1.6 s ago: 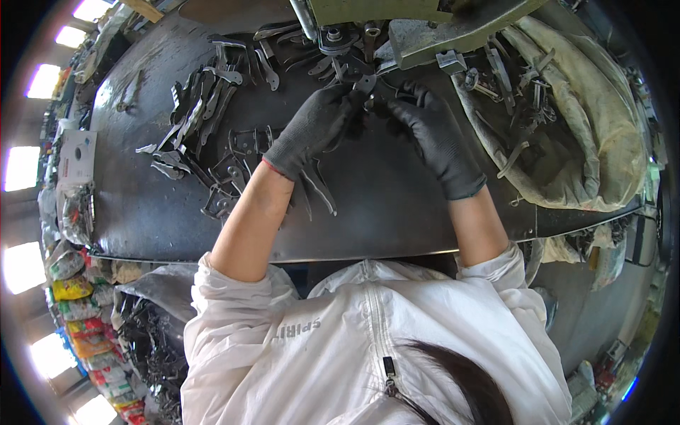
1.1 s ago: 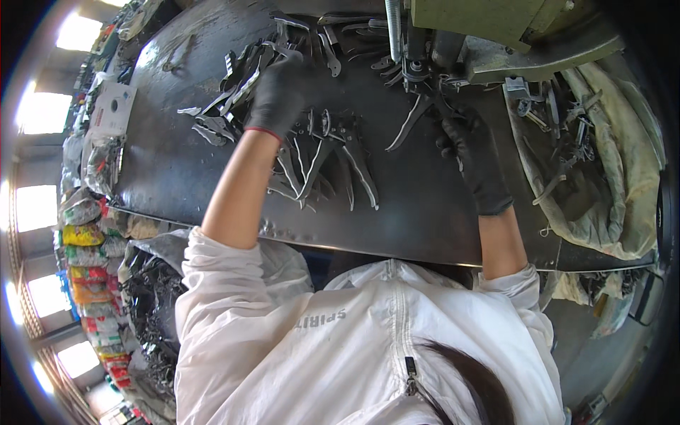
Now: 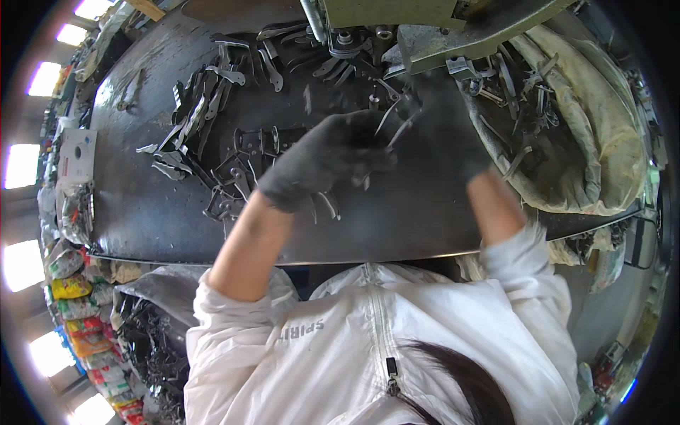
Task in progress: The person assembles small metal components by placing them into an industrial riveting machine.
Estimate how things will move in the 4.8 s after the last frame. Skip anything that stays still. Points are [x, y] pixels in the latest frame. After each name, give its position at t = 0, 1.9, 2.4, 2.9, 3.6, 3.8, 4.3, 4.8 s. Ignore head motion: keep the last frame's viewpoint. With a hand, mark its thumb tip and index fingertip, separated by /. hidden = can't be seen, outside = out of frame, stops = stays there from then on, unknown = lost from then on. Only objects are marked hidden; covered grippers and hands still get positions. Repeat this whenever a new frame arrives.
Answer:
locking plier body: [402, 125] [324, 131] hidden hidden hidden hidden hidden hidden
metal plier lever handle: [367, 133] [362, 130] [364, 130] [351, 148] [319, 191] stops
locking plier body: hidden [379, 97] [378, 93] [389, 114] [321, 147] stops
metal plier lever handle: hidden [199, 96] [313, 112] [386, 101] [356, 98] [369, 99] [371, 121] [358, 131]
locking plier body: hidden hidden hidden hidden [424, 89] [415, 92] [404, 97] [388, 94]
left hand: [389, 154]/[397, 130] [210, 99]/[214, 94] [322, 113]/[329, 116] [392, 105]/[396, 117] [353, 101]/[359, 100] [369, 101]/[373, 95] [270, 77]/[264, 71] [215, 102]/[211, 82]
right hand: [417, 97]/[407, 78] [403, 112]/[398, 110] [395, 106]/[395, 110] [399, 117]/[395, 115] [437, 93]/[430, 86] [407, 94]/[399, 94] [399, 111]/[394, 105] [400, 113]/[394, 106]

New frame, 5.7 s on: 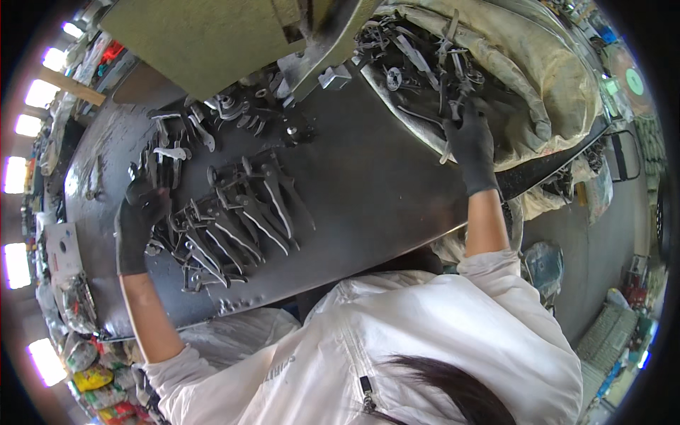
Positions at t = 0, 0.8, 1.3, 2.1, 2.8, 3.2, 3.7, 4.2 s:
metal plier lever handle: [149, 191] [284, 138] [279, 157] [271, 149] hidden hidden hidden hidden
locking plier body: [452, 106] [304, 125] [295, 124] [300, 128] [257, 198] [257, 198] [257, 198] hidden
metal plier lever handle: hidden hidden [159, 156] [332, 129] [252, 151] [235, 150] [215, 185] [279, 135]
locking plier body: hidden hidden hidden hidden [468, 89] [469, 81] [366, 123] [322, 118]
locking clamp plier body: hidden hidden hidden hidden hidden [454, 84] [322, 131] [313, 211]
left hand: [152, 190]/[154, 179] [280, 147]/[287, 147] [169, 159]/[171, 146] [336, 158]/[331, 143] [255, 172]/[248, 148] [256, 164]/[250, 141] [224, 182]/[203, 181] [279, 142]/[288, 139]
right hand: [453, 118]/[468, 98] [302, 130]/[300, 132] [299, 128]/[298, 130] [319, 130]/[315, 128] [468, 80]/[464, 68] [473, 91]/[482, 81] [372, 103]/[360, 100] [320, 118]/[312, 112]

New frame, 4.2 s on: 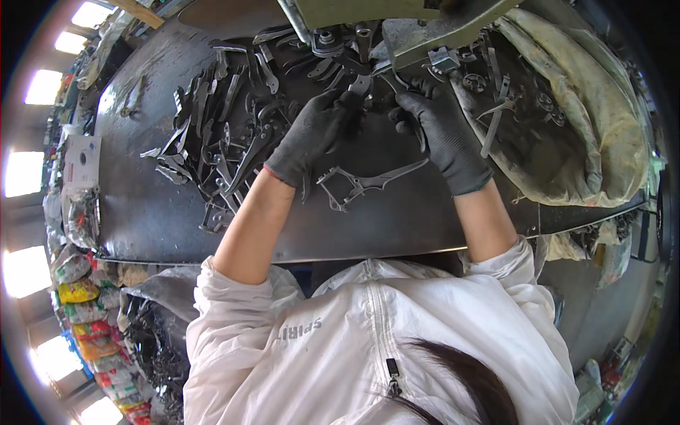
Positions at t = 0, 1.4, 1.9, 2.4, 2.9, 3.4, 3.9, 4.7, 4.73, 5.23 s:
metal plier lever handle: [354, 96] [367, 132] hidden hidden hidden hidden hidden hidden hidden hidden
locking plier body: [407, 93] [381, 97] [350, 79] hidden hidden hidden hidden hidden hidden hidden
locking clamp plier body: [367, 183] [367, 183] [367, 183] [420, 91] [389, 83] [384, 91] [387, 89] [372, 173] [363, 181] [312, 160]
metal plier lever handle: hidden [222, 66] [385, 94] [343, 99] [347, 93] [355, 119] [347, 115] [338, 188] [339, 197] [307, 183]
metal plier lever handle: hidden hidden hidden hidden hidden hidden [233, 59] [391, 115] [369, 120] [345, 99]
locking plier body: hidden hidden hidden hidden hidden hidden hidden [478, 107] [478, 107] [408, 87]
left hand: [353, 102]/[360, 103] [231, 76]/[227, 71] [371, 108]/[382, 108] [341, 107]/[343, 107] [350, 102]/[359, 91] [303, 87]/[307, 77] [248, 66]/[250, 58] [379, 149]/[385, 137] [365, 146]/[368, 138] [348, 103]/[350, 99]
right hand: [405, 93]/[397, 83] [388, 119]/[385, 106] [361, 143]/[360, 108] [431, 100]/[425, 95] [385, 90]/[383, 83] [386, 103]/[384, 100] [384, 98]/[383, 97] [452, 104]/[459, 95] [469, 103]/[478, 96] [416, 87]/[407, 81]

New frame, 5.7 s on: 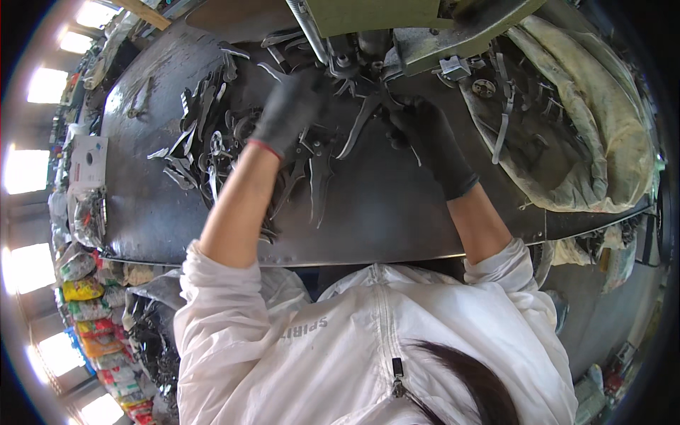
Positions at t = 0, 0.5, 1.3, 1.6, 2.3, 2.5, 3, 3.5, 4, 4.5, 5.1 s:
metal plier lever handle: [358, 125] [355, 132] [318, 193] [318, 179] [319, 148] [319, 148] [319, 148] hidden hidden hidden hidden
locking plier body: [391, 101] [386, 95] [341, 112] [339, 116] [333, 127] [333, 127] [333, 127] hidden hidden hidden hidden
metal plier lever handle: [273, 72] [283, 75] [366, 119] [355, 105] [363, 126] [357, 122] [372, 132] hidden hidden hidden hidden
locking plier body: [505, 117] [505, 117] [509, 110] [470, 96] [391, 98] [387, 92] [391, 101] [360, 129] [329, 160] stops
metal plier lever handle: hidden hidden hidden hidden hidden hidden [294, 98] [347, 120] [362, 101] [360, 108] [372, 135]
locking plier body: hidden hidden hidden hidden hidden hidden hidden [485, 62] [417, 87] [401, 102] [415, 92]
left hand: [312, 93]/[325, 79] [281, 90]/[280, 76] [358, 143]/[358, 124] [347, 122]/[351, 121] [321, 67]/[320, 60] [324, 53]/[322, 48] [297, 111]/[301, 89] [339, 125]/[348, 128] [365, 106]/[370, 111] [373, 110]/[384, 115] [281, 63]/[287, 49]
right hand: [390, 114]/[384, 109] [391, 113]/[388, 109] [509, 116]/[517, 102] [464, 97]/[461, 90] [398, 113]/[392, 103] [396, 113]/[390, 98] [400, 124]/[395, 110] [479, 68]/[480, 48] [400, 89]/[394, 85] [389, 99]/[385, 103] [407, 102]/[396, 100]

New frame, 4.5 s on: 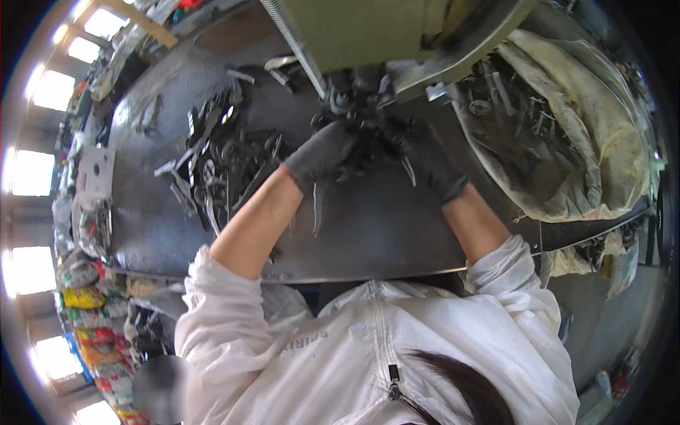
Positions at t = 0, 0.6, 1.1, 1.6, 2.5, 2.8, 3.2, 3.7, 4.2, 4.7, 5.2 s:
metal plier lever handle: [356, 133] [367, 158] [371, 161] [344, 222] [324, 276] stops
locking plier body: [391, 127] [400, 120] [390, 127] [380, 186] [300, 260] stops
metal plier lever handle: hidden hidden [273, 117] [387, 135] [351, 132] [357, 150] [342, 157] [351, 160] [325, 229] stops
locking plier body: hidden hidden hidden hidden [383, 131] [379, 124] [367, 126] [381, 126] [322, 202] stops
metal plier lever handle: hidden hidden hidden hidden hidden hidden [189, 133] [318, 143] [343, 154] [348, 127] [351, 129]
locking plier body: hidden hidden hidden hidden hidden hidden hidden hidden hidden [533, 87] [396, 112]
left hand: [368, 135]/[379, 139] [283, 89]/[288, 74] [271, 129]/[270, 123] [392, 148]/[396, 144] [350, 143]/[351, 135] [272, 112]/[270, 104] [202, 132]/[201, 123] [307, 161]/[308, 133] [342, 168]/[343, 159] [351, 135]/[358, 141] [353, 135]/[357, 134]
right hand: [382, 124]/[379, 127] [398, 127]/[389, 125] [387, 139]/[383, 140] [412, 78]/[407, 69] [383, 135]/[378, 131] [390, 138]/[384, 132] [378, 136]/[373, 129] [384, 148]/[381, 138] [429, 72]/[435, 63] [526, 104]/[539, 80] [409, 116]/[402, 112]

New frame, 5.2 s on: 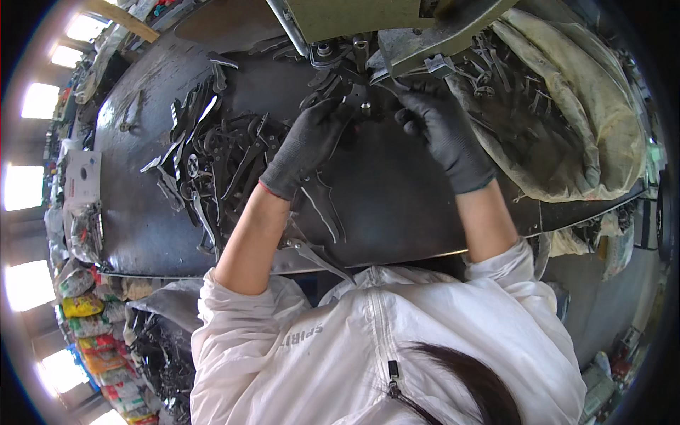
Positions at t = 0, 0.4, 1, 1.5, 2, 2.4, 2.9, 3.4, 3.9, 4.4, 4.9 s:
metal plier lever handle: [348, 106] [348, 105] [322, 122] [315, 135] [359, 135] [328, 139] [318, 174] stops
locking plier body: [398, 87] [386, 91] [340, 107] [347, 102] [376, 102] [355, 115] [290, 131] stops
metal plier lever handle: hidden hidden hidden hidden [163, 158] [258, 83] [326, 114] [352, 102] [352, 107] [352, 131] [367, 143]
locking plier body: hidden hidden hidden hidden hidden hidden [441, 82] [396, 92] [384, 99] [374, 97] [380, 105]
metal plier lever handle: hidden hidden hidden hidden hidden hidden hidden hidden hidden [227, 103] [269, 95]
left hand: [352, 111]/[356, 111] [354, 103]/[359, 103] [341, 117]/[341, 111] [193, 151]/[186, 154] [169, 152]/[170, 148] [263, 109]/[266, 93] [334, 142]/[327, 119] [351, 105]/[355, 100] [360, 118]/[368, 115] [248, 103]/[242, 98] [276, 112]/[273, 110]
right hand: [412, 91]/[404, 88] [403, 97]/[395, 90] [384, 114]/[380, 105] [388, 114]/[385, 100] [387, 122]/[381, 112] [390, 111]/[386, 104] [441, 93]/[451, 79] [393, 105]/[391, 96] [384, 115]/[381, 103] [381, 110]/[379, 101] [387, 122]/[385, 109]

